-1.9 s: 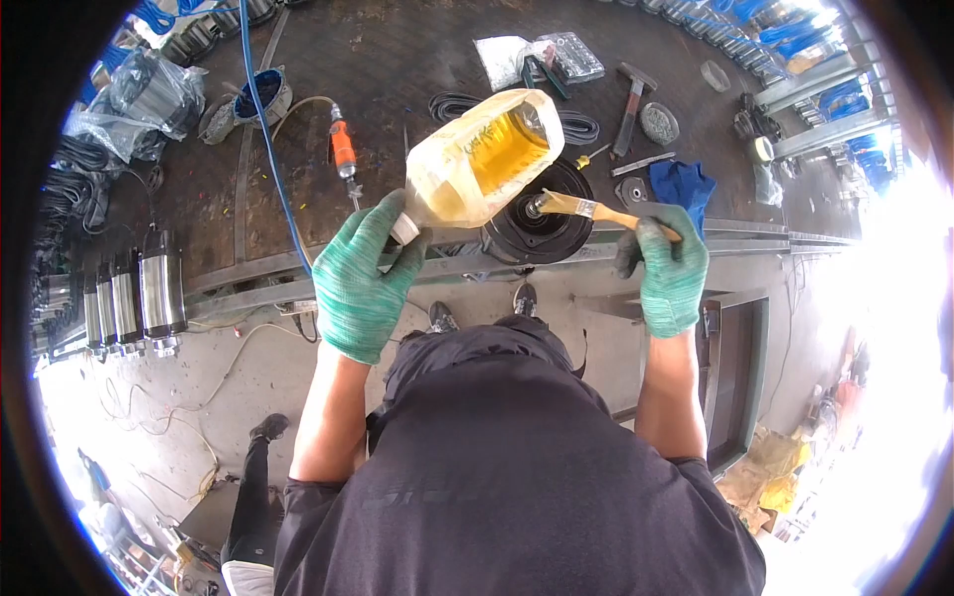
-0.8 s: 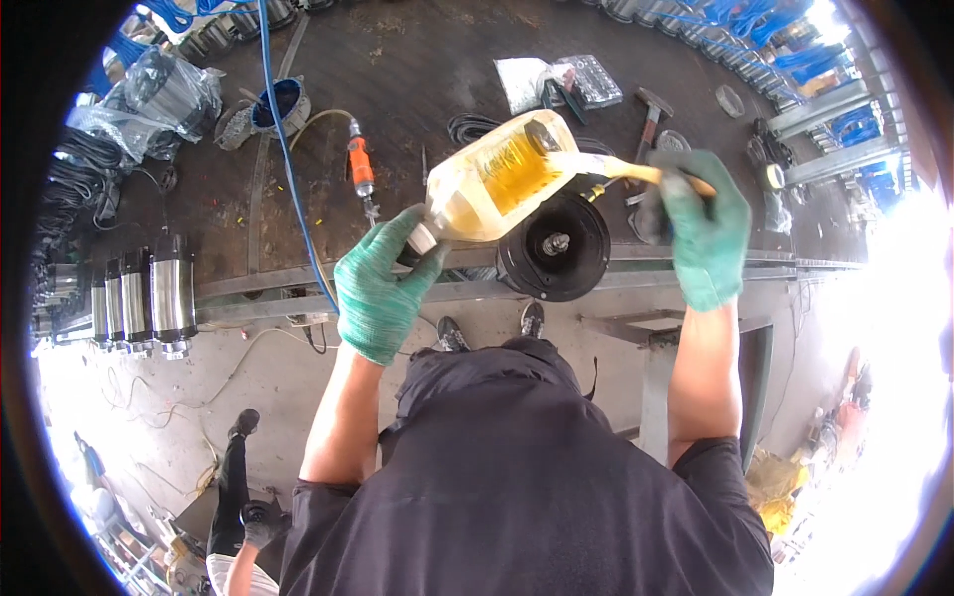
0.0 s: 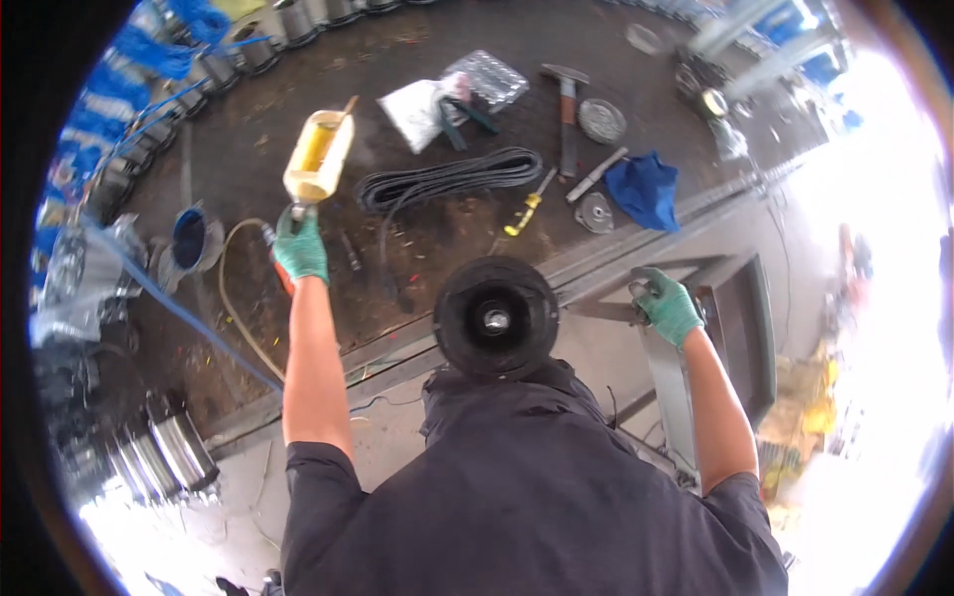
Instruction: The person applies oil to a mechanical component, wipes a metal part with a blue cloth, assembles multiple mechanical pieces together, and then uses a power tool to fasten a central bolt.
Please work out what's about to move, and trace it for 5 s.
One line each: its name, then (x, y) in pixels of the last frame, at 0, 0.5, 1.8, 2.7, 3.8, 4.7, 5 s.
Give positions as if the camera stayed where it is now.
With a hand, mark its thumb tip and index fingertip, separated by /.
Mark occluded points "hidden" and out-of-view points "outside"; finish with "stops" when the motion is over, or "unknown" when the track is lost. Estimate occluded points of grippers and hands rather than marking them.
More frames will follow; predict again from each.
yellow-handled screwdriver: (529, 206) (529, 206) (610, 213) (646, 231) (617, 221) stops
left hand: (310, 206)/(300, 202) (307, 209)/(285, 206) (579, 322)/(574, 306) (592, 229)/(582, 213) (586, 230)/(581, 216) stops
right hand: (633, 290)/(631, 274) (628, 249)/(627, 237) (602, 246)/(592, 224) (625, 240)/(600, 229) (612, 239)/(598, 227) stops

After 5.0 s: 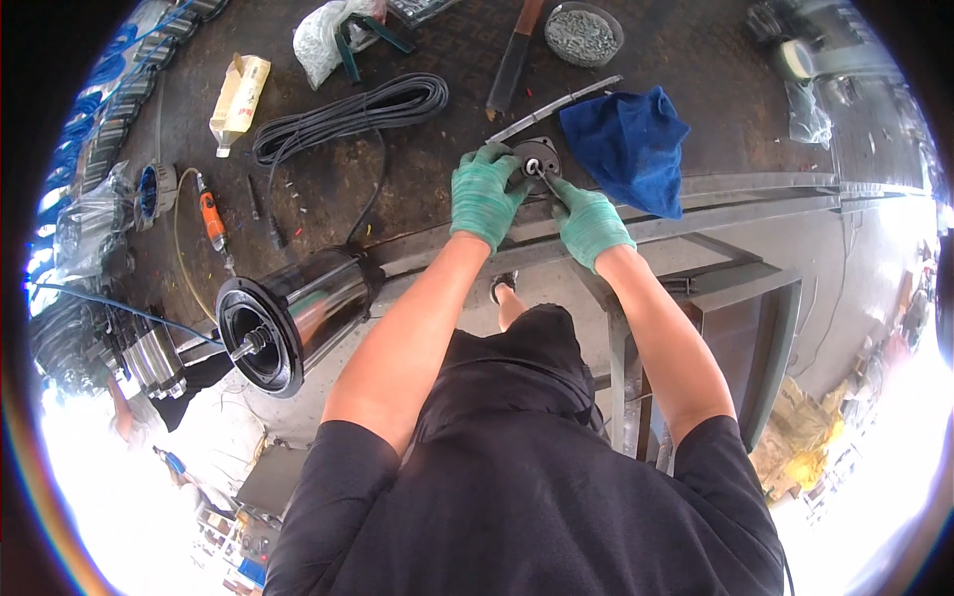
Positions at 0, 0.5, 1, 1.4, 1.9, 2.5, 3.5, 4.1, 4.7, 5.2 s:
yellow-handled screwdriver: (550, 183) (550, 184) (549, 184) (547, 185) (553, 190) (750, 138) stops
small black and white seal ring: (532, 165) (533, 168) (537, 165) (535, 166) (503, 161) (495, 207) (475, 241) (543, 234) (618, 230) (621, 232)
left hand: (523, 186)/(518, 162) (525, 186)/(520, 164) (524, 186)/(521, 163) (530, 178)/(520, 158) (502, 162)/(503, 161) (473, 206)/(493, 200) (471, 247)/(481, 237) (564, 226)/(570, 220) (612, 235)/(622, 229) (615, 240)/(619, 227)
right hand: (559, 204)/(549, 178) (558, 200)/(551, 184) (554, 201)/(550, 182) (554, 202)/(549, 182) (579, 202)/(561, 173) (595, 188)/(591, 143) (570, 214)/(575, 186) (591, 241)/(583, 204) (624, 211)/(627, 196) (620, 220)/(617, 194)

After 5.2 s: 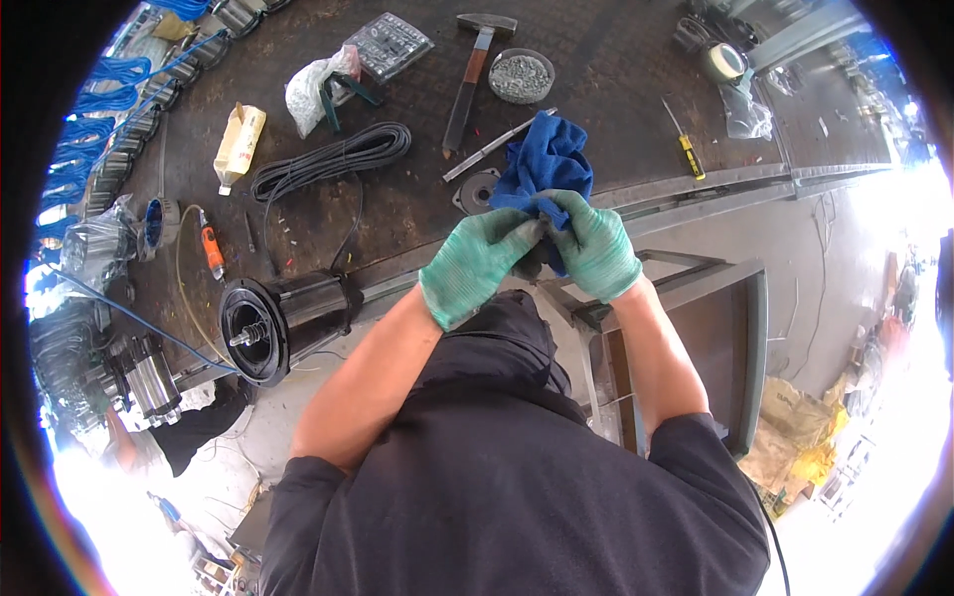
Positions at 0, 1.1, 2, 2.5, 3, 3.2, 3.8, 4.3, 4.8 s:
small black and white seal ring: (541, 223) (523, 233) (473, 306) hidden hidden hidden hidden hidden hidden
blue cloth: (544, 171) (530, 181) (621, 166) (578, 170) (556, 181) (557, 181) (568, 188) (558, 198) (565, 189)
left hand: (537, 231)/(546, 225) (513, 234)/(528, 230) (465, 307)/(480, 310) (491, 248)/(492, 236) (500, 242)/(505, 218) (502, 244)/(506, 225) (497, 242)/(505, 231) (497, 242)/(506, 217) (499, 251)/(504, 228)
right hand: (548, 220)/(543, 200) (539, 227)/(537, 211) (696, 165)/(710, 150) (506, 195)/(499, 178) (499, 191)/(490, 184) (499, 193)/(493, 187) (500, 190)/(506, 178) (496, 197)/(490, 198) (507, 195)/(509, 186)

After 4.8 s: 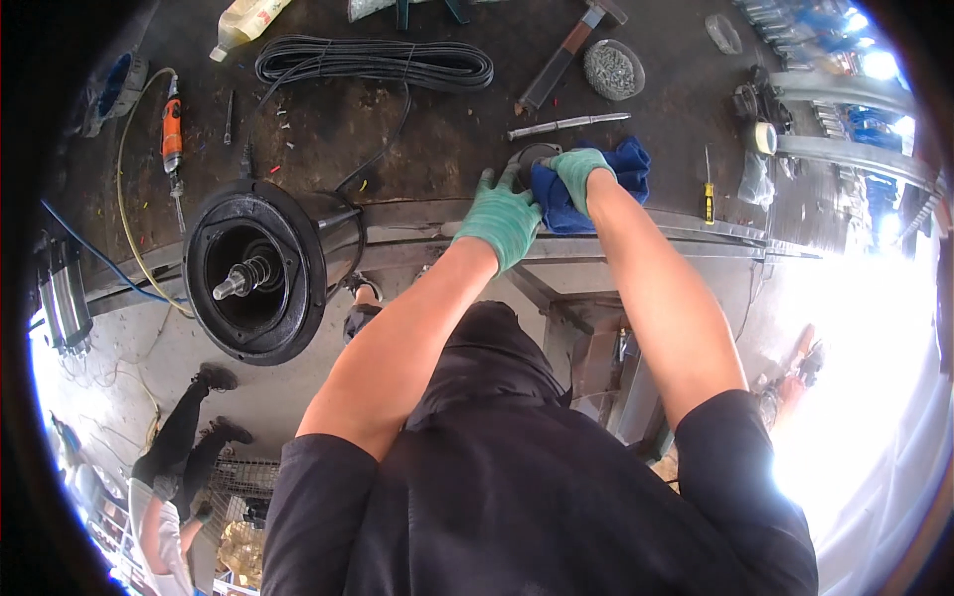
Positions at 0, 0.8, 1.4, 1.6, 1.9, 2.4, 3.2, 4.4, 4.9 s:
small black and white seal ring: hidden hidden hidden (541, 188) (541, 203) (535, 171) (532, 172) (521, 170) (522, 170)
blue cloth: (596, 188) (584, 189) (650, 152) (658, 152) stops
left hand: (525, 228)/(534, 206) (523, 225)/(531, 208) (528, 207)/(529, 197) (535, 188)/(541, 180) (527, 207)/(537, 190) (518, 174)/(512, 162) (525, 168)/(512, 163) (506, 173)/(494, 163) (517, 169)/(502, 160)
right hand: (545, 173)/(544, 163) (540, 172)/(533, 166) (708, 136)/(720, 120) (587, 183)/(578, 182) (556, 193)/(547, 189) (541, 171)/(543, 165) (541, 170)/(538, 163) (533, 160)/(534, 155) (537, 162)/(538, 161)

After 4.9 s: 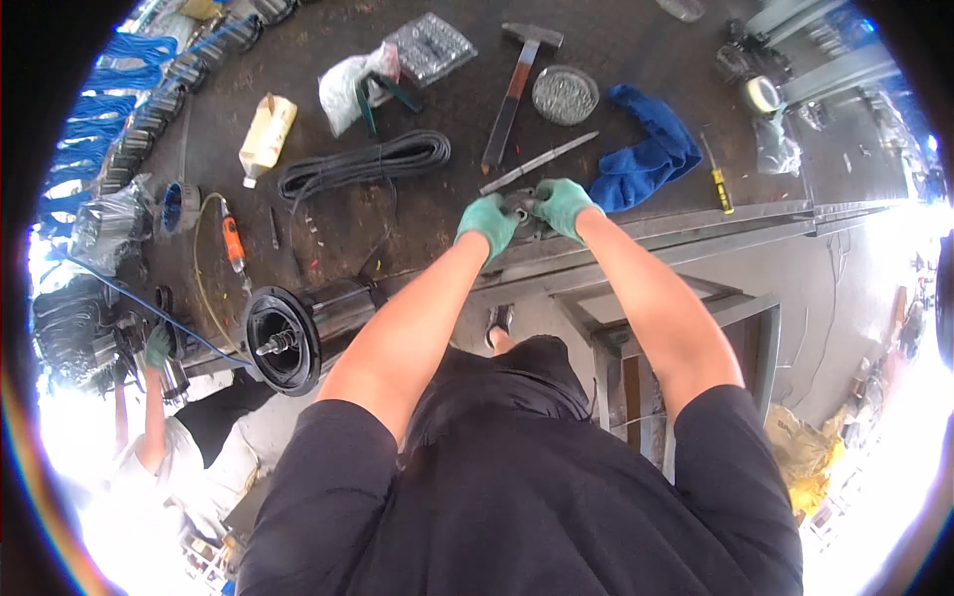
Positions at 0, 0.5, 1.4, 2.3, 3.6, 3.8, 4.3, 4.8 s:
grey metal cover plate: (522, 213) (528, 203) (524, 225) (418, 361) (388, 408) (383, 381) (390, 368) (392, 371)
small black and white seal ring: (522, 215) (530, 202) (520, 224) (418, 347) (407, 407) (400, 376) (405, 362) (407, 364)
left hand: (516, 215)/(504, 209) (506, 230)/(516, 208) (525, 233)/(509, 214) (427, 370)/(397, 327) (375, 391)/(394, 355) (363, 364)/(385, 332) (382, 346)/(386, 304) (379, 338)/(401, 306)
right hand: (529, 204)/(535, 202) (537, 201)/(537, 202) (544, 203)/(542, 203) (471, 367)/(467, 333) (440, 398)/(420, 354) (438, 365)/(434, 350) (433, 362)/(433, 361) (420, 382)/(421, 369)

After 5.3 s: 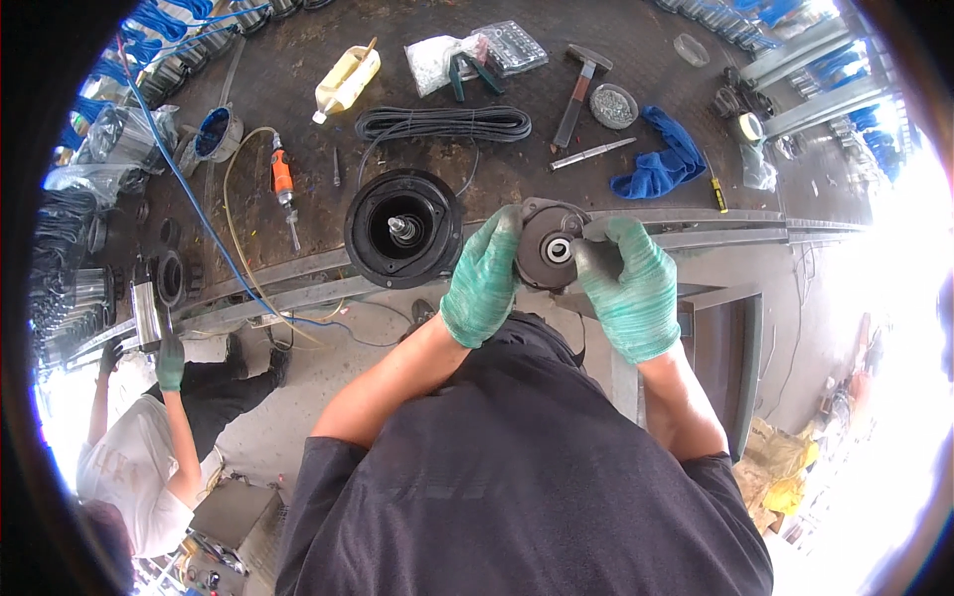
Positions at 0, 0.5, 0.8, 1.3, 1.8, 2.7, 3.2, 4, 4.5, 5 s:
grey metal cover plate: (553, 246) (547, 242) (534, 239) (540, 247) (540, 237) (544, 247) (559, 267) (585, 246) (522, 231) (393, 229)
small black and white seal ring: (559, 249) (550, 246) (531, 243) (535, 254) (535, 240) (536, 252) (553, 271) (578, 246) (501, 237) hidden
left hand: (510, 216)/(544, 217) (506, 223)/(529, 212) (498, 202)/(524, 214) (525, 205)/(530, 228) (518, 196)/(526, 219) (524, 203)/(534, 217) (545, 215)/(553, 229) (537, 241)/(561, 219) (490, 261)/(535, 241) (366, 282)/(337, 226)
right hand: (582, 252)/(592, 234) (575, 253)/(584, 233) (568, 266)/(572, 242) (596, 249)/(589, 225) (587, 264)/(591, 241) (595, 246)/(600, 226) (592, 247)/(585, 234) (669, 258)/(608, 205) (508, 321)/(521, 150) (410, 271)/(397, 170)

